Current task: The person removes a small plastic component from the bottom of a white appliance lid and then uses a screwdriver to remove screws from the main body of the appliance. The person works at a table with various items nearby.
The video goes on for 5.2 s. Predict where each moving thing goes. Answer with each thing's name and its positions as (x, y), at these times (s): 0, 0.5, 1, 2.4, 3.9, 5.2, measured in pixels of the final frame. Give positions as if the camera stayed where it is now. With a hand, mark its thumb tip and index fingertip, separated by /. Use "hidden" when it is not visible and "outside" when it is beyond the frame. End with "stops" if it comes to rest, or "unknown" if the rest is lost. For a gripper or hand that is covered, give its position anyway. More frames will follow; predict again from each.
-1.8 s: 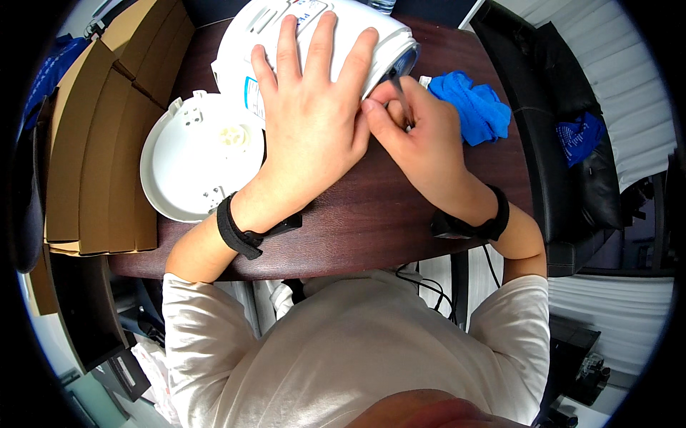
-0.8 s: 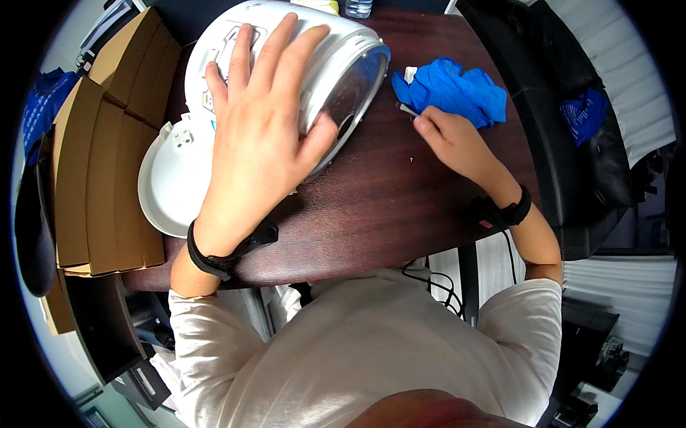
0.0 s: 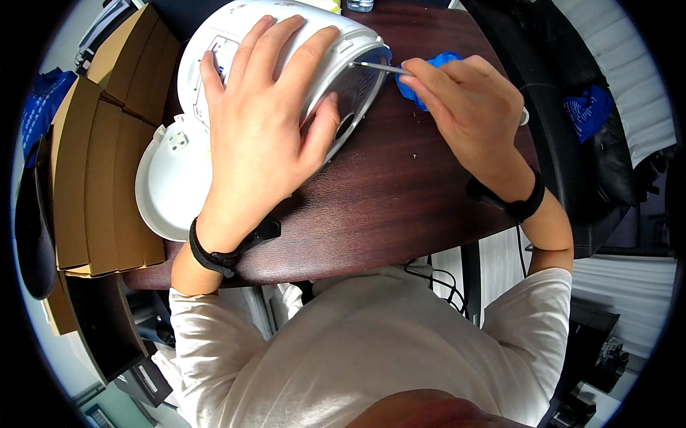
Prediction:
small silver screw: (352, 64) (354, 68) (356, 66) (356, 67) (373, 68) (364, 69)
right hand: (401, 88)/(410, 70) (403, 91)/(412, 74) (406, 89)/(413, 73) (406, 89)/(412, 73) (422, 90)/(416, 73) (429, 86)/(422, 70)

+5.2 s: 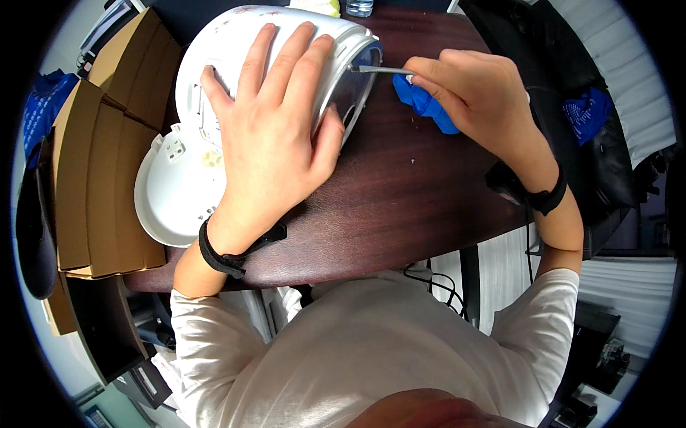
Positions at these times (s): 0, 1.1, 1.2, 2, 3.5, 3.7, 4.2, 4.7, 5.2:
screwdriver with gray and white handle: (434, 77) (423, 91) (421, 93) (444, 75) hidden (414, 118) (440, 83) (414, 124) (440, 84)
right hand: (417, 83)/(409, 68) (400, 93)/(394, 86) (398, 96)/(392, 89) (428, 76)/(410, 60) unknown

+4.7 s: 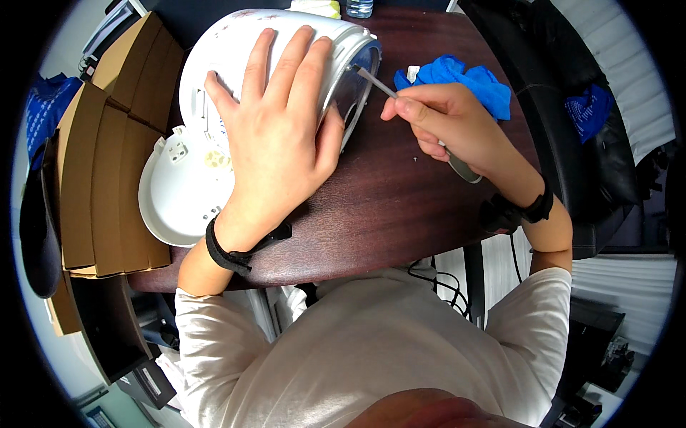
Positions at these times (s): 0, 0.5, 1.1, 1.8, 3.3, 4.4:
screwdriver with gray and white handle: (419, 117) (443, 76) (416, 113) (423, 123) (413, 132) (445, 66)
right hand: (398, 102)/(386, 122) (418, 78)/(413, 59) (397, 103)/(386, 111) (404, 106)/(388, 128) (393, 114)/(379, 139) (421, 73)/(416, 64)

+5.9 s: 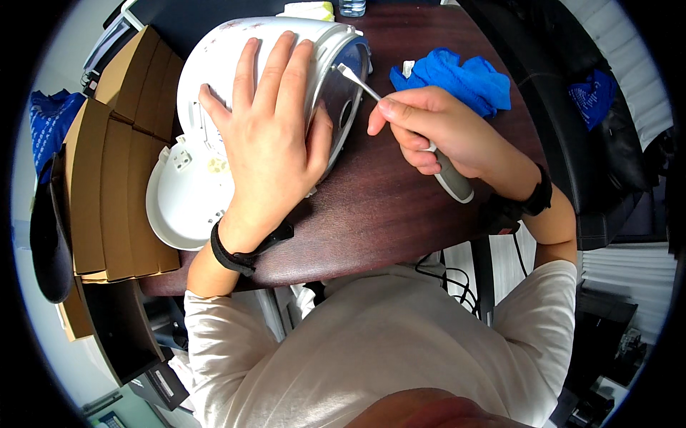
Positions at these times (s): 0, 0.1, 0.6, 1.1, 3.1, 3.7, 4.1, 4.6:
white rice cooker: (271, 96) (271, 96) (270, 97) (269, 98) (267, 101) (273, 103) (284, 107) (289, 109)
screwdriver with gray and white handle: (405, 123) (404, 123) (428, 70) (381, 73) (379, 88) (453, 131) (456, 143) (418, 109)
small silver screw: (334, 66) (333, 66) (330, 69) hidden hidden hidden (429, 152) (429, 152)
right hand: (381, 103)/(373, 136) (380, 103)/(373, 136) (393, 75)/(400, 64) (340, 71)/(350, 86) (341, 91)/(343, 66) (434, 135)/(446, 137) (429, 139)/(437, 146) (392, 82)/(383, 82)

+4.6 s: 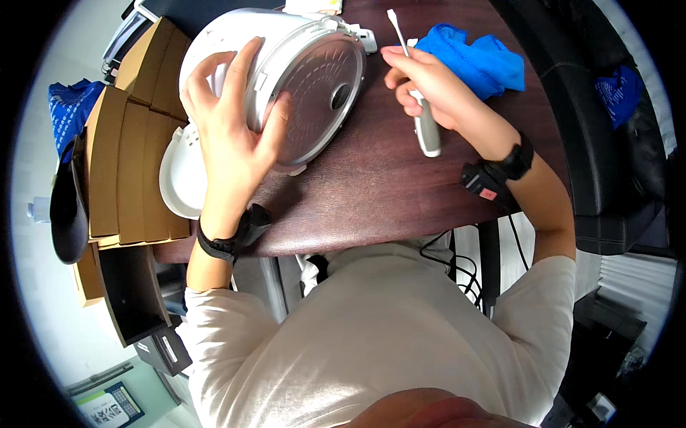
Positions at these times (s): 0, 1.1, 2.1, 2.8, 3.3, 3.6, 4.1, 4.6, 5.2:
white rice cooker: (273, 86) (269, 89) (258, 91) (249, 92) (253, 93) (248, 93) (248, 96) (249, 95) (256, 95)
screwdriver with gray and white handle: (414, 83) (411, 82) (376, 109) (371, 120) (382, 110) (384, 102) (385, 108) (405, 75) (403, 85)
left hand: (281, 101)/(260, 47) (258, 115)/(218, 48) (286, 97)/(274, 47) (283, 94)/(285, 29) (277, 91)/(278, 33) (288, 97)/(288, 29) (289, 97)/(288, 30) (291, 98)/(289, 31) (298, 80)/(312, 64)
right hand: (384, 56)/(380, 58) (383, 57)/(380, 80) (350, 83)/(363, 120) (344, 93)/(362, 134) (344, 98)/(371, 119) (343, 93)/(373, 105) (338, 93)/(372, 115) (361, 80)/(384, 78) (355, 90)/(377, 92)

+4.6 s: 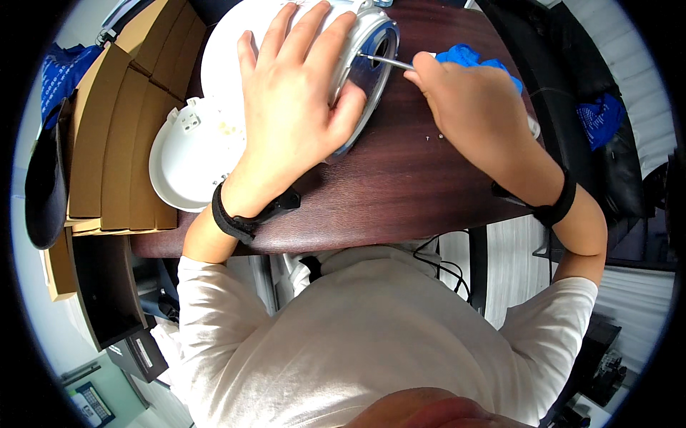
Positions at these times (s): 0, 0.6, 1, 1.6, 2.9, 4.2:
screwdriver with gray and white handle: (448, 83) (449, 92) (447, 108) (425, 120) stops
left hand: (340, 83)/(358, 17) (353, 66)/(372, 54) (369, 74)/(363, 19) (353, 80)/(365, 18) (342, 84)/(361, 18) (328, 72)/(348, 18)
right hand: (408, 79)/(426, 82) (410, 87)/(422, 94) (444, 103)/(453, 140) (421, 117)/(435, 156) (422, 121)/(436, 162) (425, 119)/(443, 166)

